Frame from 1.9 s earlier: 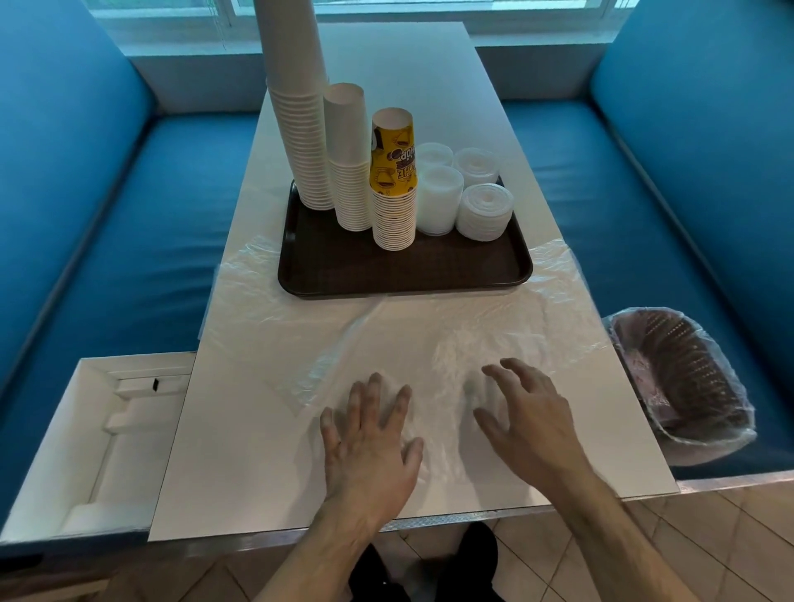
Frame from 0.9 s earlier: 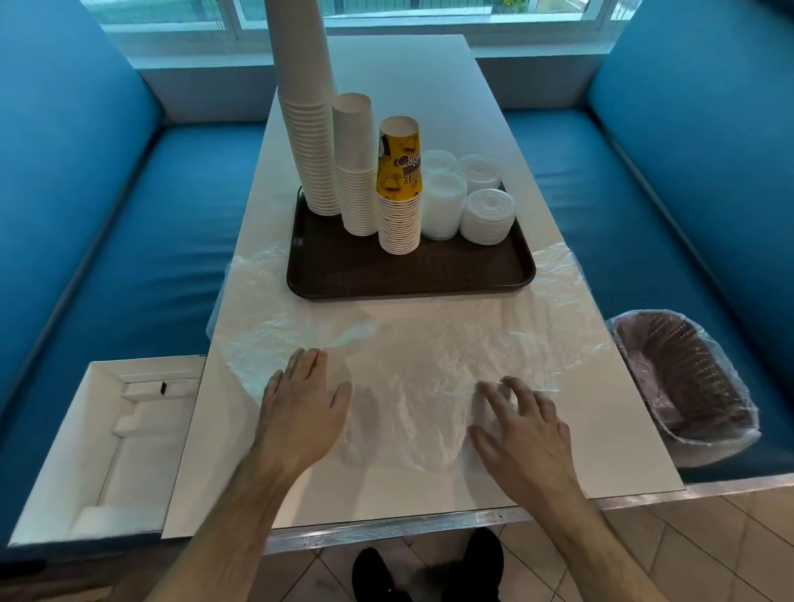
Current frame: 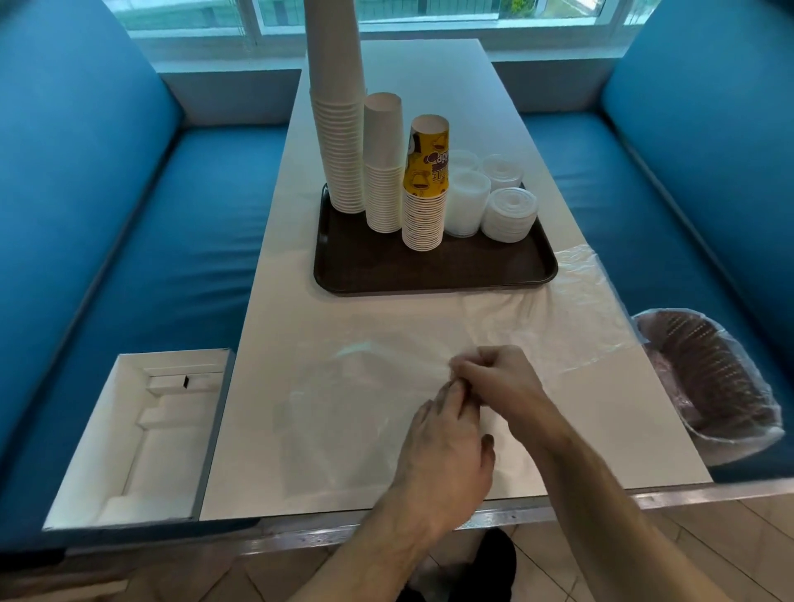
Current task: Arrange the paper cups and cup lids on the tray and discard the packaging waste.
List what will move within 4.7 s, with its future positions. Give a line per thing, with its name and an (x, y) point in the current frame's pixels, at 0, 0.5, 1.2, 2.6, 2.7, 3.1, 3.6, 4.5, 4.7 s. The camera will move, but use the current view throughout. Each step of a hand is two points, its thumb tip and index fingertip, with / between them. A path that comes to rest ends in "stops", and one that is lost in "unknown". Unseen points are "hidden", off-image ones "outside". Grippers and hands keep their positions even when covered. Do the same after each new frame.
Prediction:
clear plastic packaging sleeve: (434, 379) (472, 388) (489, 384) (494, 382) (486, 389) (452, 389) (439, 385) stops
left hand: (489, 427)/(480, 371) (428, 391)/(417, 348) (431, 402)/(419, 351) (500, 376)/(490, 347) (482, 380)/(479, 349) (384, 399)/(383, 329) (370, 407)/(364, 335) (379, 385)/(367, 321) (380, 405)/(379, 338)
right hand: (453, 369)/(452, 379) (507, 356)/(503, 360) (565, 331)/(561, 316) (541, 353)/(528, 365) (534, 358)/(528, 371) (519, 366)/(511, 353) (452, 404)/(458, 353) (448, 409)/(458, 358) (448, 409)/(458, 357)

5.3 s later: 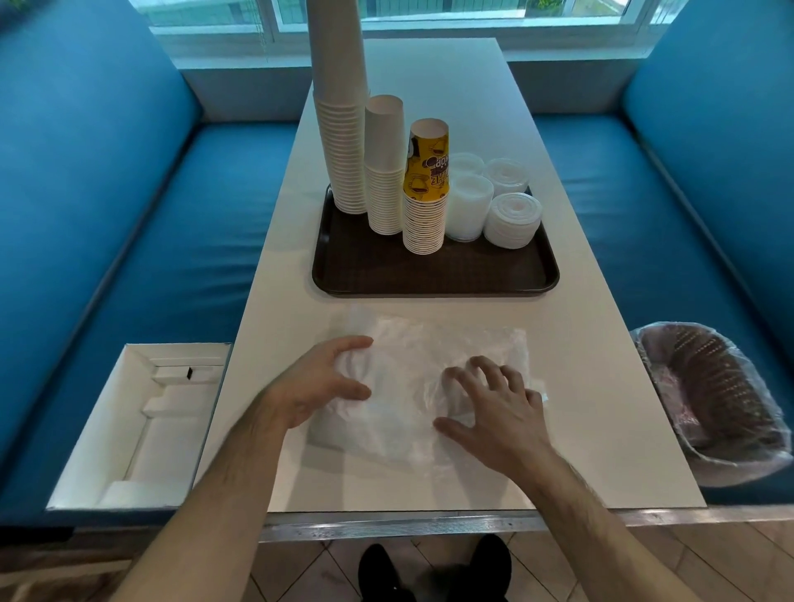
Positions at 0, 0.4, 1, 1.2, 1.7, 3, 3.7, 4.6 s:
clear plastic packaging sleeve: (424, 391) (432, 387) (479, 395) (486, 397) (489, 403) (504, 365) (579, 372) (711, 341)
left hand: (372, 396)/(377, 340) (410, 391)/(400, 298) (494, 408)/(488, 317) (521, 415)/(509, 314) (512, 377)/(500, 317) (492, 352)/(497, 344) (507, 313)/(519, 334) (722, 365)/(723, 294)
right hand: (435, 418)/(447, 366) (434, 417)/(440, 367) (506, 403)/(500, 361) (503, 404)/(508, 357) (505, 388)/(493, 360) (532, 363)/(513, 361) (614, 345)/(592, 326) (773, 323)/(677, 325)

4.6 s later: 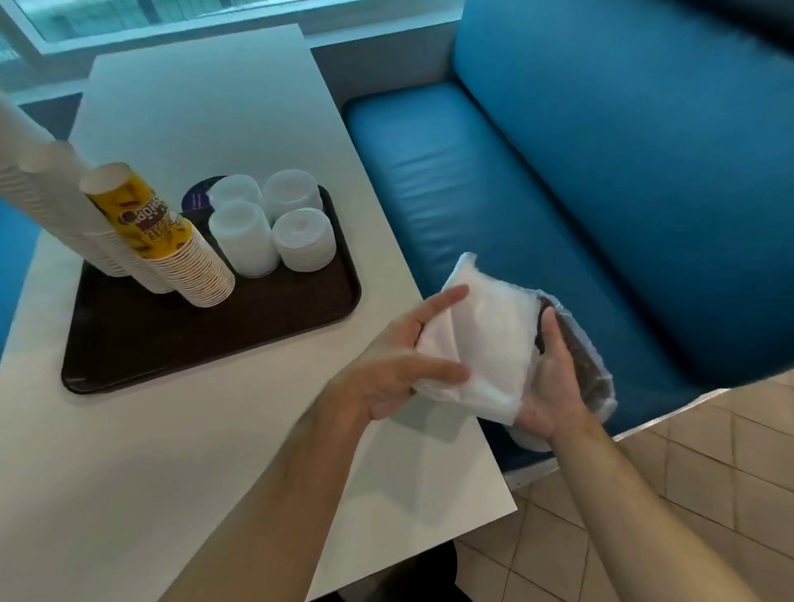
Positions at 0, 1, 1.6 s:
clear plastic packaging sleeve: (481, 341) (514, 354) (511, 348)
left hand: (472, 379)/(473, 294) (505, 384)/(497, 353) (513, 376)/(510, 348)
right hand: (536, 304)/(468, 322) (540, 367)/(520, 342) (522, 381)/(501, 366)

